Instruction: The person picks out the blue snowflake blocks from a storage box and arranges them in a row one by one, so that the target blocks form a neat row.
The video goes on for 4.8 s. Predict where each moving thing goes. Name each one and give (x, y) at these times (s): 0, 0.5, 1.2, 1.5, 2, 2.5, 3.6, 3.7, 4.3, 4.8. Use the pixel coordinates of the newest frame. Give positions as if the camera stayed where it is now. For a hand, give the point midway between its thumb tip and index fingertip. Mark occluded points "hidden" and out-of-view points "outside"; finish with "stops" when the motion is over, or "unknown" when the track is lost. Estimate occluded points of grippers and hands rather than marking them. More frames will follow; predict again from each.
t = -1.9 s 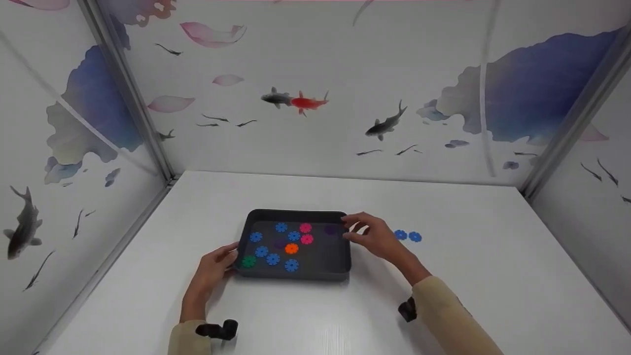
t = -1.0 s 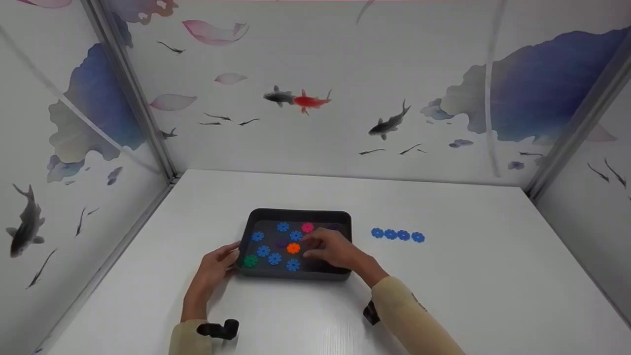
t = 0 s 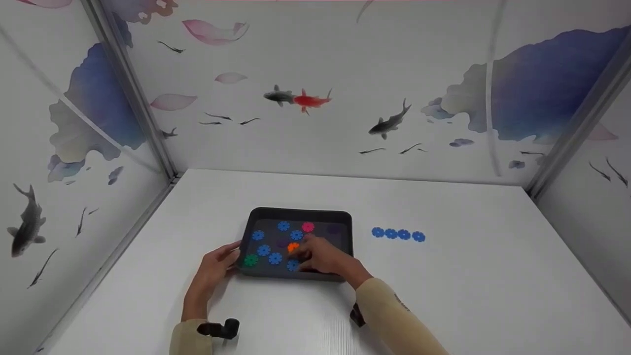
blue snowflake block: (293, 265) (294, 264) (300, 260) (300, 259) (301, 260) (304, 258) (318, 268) (320, 268) (319, 266) (321, 262)
right hand: (297, 263) (300, 263) (304, 259) (305, 259) (305, 260) (308, 260) (322, 262) stops

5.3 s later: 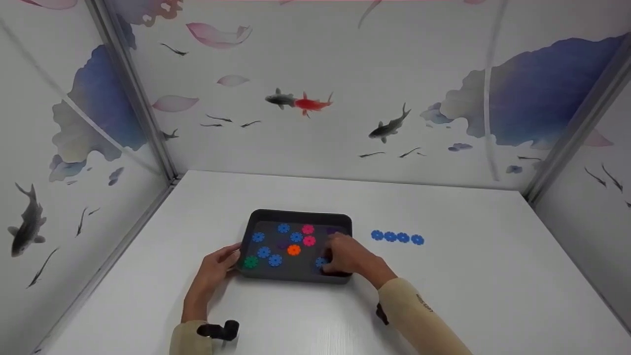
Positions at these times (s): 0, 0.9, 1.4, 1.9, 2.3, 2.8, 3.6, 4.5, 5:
blue snowflake block: (321, 262) (335, 235) (367, 228) (397, 227) (417, 229) (432, 238) stops
right hand: (326, 262) (341, 238) (371, 232) (400, 230) (420, 232) (436, 241) (428, 228) (344, 206) (307, 221)

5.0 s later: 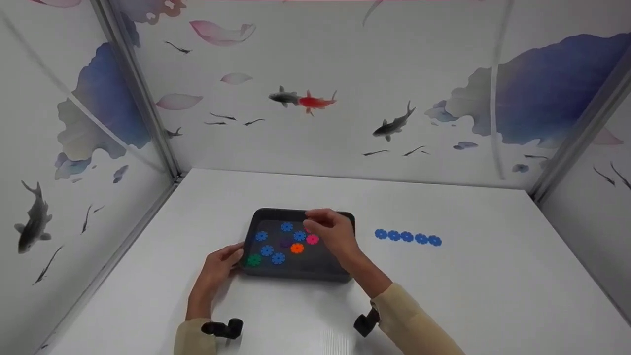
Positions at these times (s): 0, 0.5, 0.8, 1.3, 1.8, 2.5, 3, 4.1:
right hand: (310, 219) (292, 233) (286, 239) (287, 244) (285, 253) (284, 257) (283, 258) (289, 258)

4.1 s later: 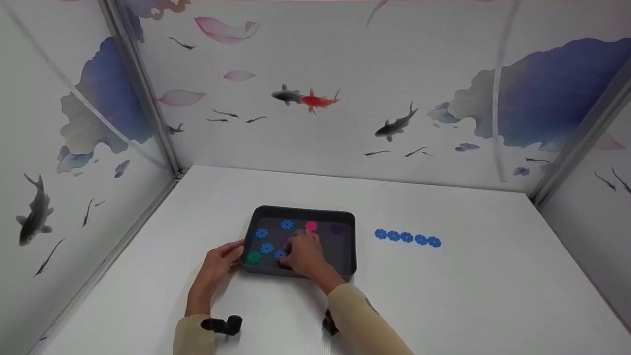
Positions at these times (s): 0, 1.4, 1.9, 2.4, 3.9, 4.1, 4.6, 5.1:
blue snowflake block: (280, 254) (282, 250) (282, 252) (281, 254) (282, 255) (282, 254) (282, 250) (297, 240)
right hand: (288, 256) (288, 252) (287, 252) (288, 254) (288, 258) (288, 256) (288, 252) (303, 243)

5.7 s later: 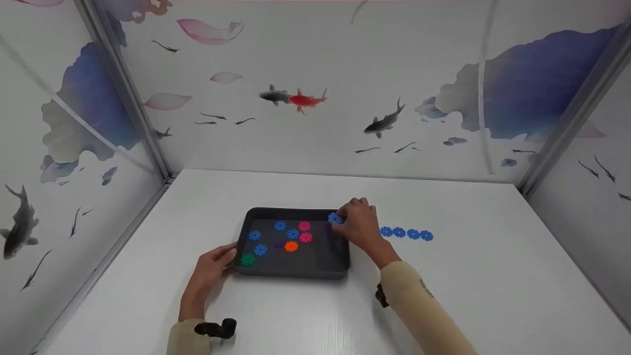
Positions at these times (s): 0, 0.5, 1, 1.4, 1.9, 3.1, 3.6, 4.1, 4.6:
blue snowflake block: (334, 218) (370, 214) (409, 219) (431, 226) (439, 233) hidden (440, 236) stops
right hand: (340, 220) (374, 216) (413, 221) (435, 229) (442, 236) (412, 206) (362, 205) (325, 215) (304, 227)

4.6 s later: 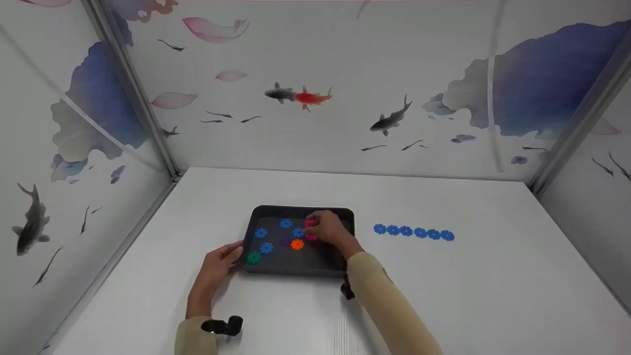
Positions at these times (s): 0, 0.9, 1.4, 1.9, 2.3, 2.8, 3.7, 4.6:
blue snowflake block: (299, 233) (298, 231) (298, 226) (326, 205) (369, 202) (422, 208) (459, 235) (459, 237)
right hand: (309, 225) (305, 232) (306, 228) (332, 207) (373, 205) (427, 212) (462, 237) (364, 209)

